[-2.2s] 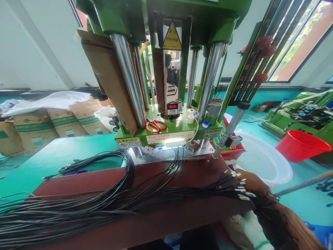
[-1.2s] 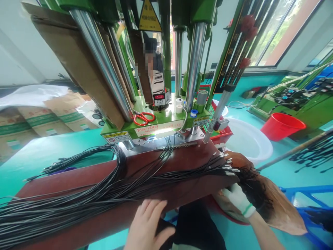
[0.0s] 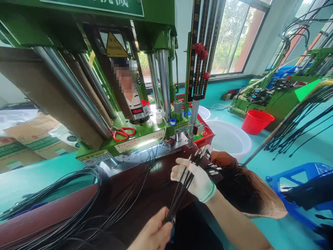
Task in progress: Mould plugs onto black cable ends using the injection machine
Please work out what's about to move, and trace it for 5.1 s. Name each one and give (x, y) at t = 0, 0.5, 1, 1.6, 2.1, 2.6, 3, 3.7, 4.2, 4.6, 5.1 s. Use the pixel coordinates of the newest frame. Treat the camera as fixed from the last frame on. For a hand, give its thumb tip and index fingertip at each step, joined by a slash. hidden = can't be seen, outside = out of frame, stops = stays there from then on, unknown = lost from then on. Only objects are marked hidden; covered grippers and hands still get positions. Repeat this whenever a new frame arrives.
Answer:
bunch of black cables with metal connectors: (180, 192) (193, 191) (215, 167) (218, 166) (215, 180) (214, 158) (218, 160) (206, 168) (174, 185) (170, 192) (182, 182)
slotted metal jig bar: hidden hidden hidden hidden hidden hidden hidden hidden (169, 144) (168, 159) (188, 158)
left hand: (174, 222)/(170, 227) (193, 186)/(194, 192) (214, 162)/(214, 168) (221, 161)/(218, 167) (221, 172)/(217, 177) (222, 160)/(221, 164) (223, 155)/(222, 163) (214, 169)/(211, 175) (179, 178)/(180, 186) (173, 182)/(175, 189) (188, 175)/(186, 181)
right hand: (188, 166)/(179, 162) (191, 178)/(181, 172) (217, 161)/(208, 156) (222, 163)/(213, 145) (211, 153)/(198, 149) (220, 155)/(215, 151) (227, 149)/(226, 147) (203, 164)/(190, 156) (176, 153)/(172, 147) (181, 161)/(177, 159) (196, 167)/(196, 173)

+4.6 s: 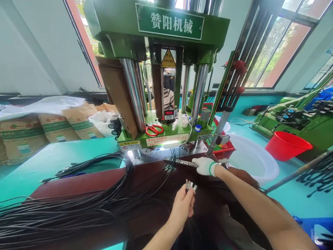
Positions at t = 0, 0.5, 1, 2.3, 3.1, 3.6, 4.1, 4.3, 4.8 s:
bunch of black cables with metal connectors: (189, 194) (201, 188) (203, 188) (198, 186) (198, 194) (196, 200) (195, 201) stops
slotted metal jig bar: (186, 163) (209, 166) (206, 168) (199, 168) (199, 169) (199, 168) (197, 169) stops
left hand: (194, 185)/(194, 193) (209, 183)/(205, 188) (212, 186)/(206, 190) (208, 182)/(202, 187) (201, 179)/(197, 184) (189, 171)/(190, 174) (197, 175)/(195, 185) (198, 175)/(195, 185) unknown
right hand: (200, 168)/(195, 165) (217, 178)/(215, 183) (214, 181)/(210, 184) (213, 183)/(206, 174) stops

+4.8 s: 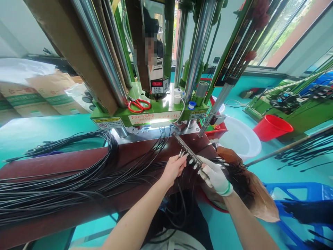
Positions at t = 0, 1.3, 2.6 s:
bunch of black cables with metal connectors: (183, 181) (181, 181) (181, 187)
slotted metal jig bar: (188, 151) (187, 154) (190, 158)

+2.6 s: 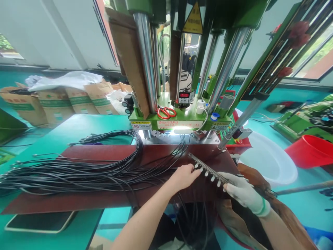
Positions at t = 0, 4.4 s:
bunch of black cables with moulded plugs: (180, 151) (192, 142)
left hand: (200, 170)/(195, 175) (189, 130)/(195, 132)

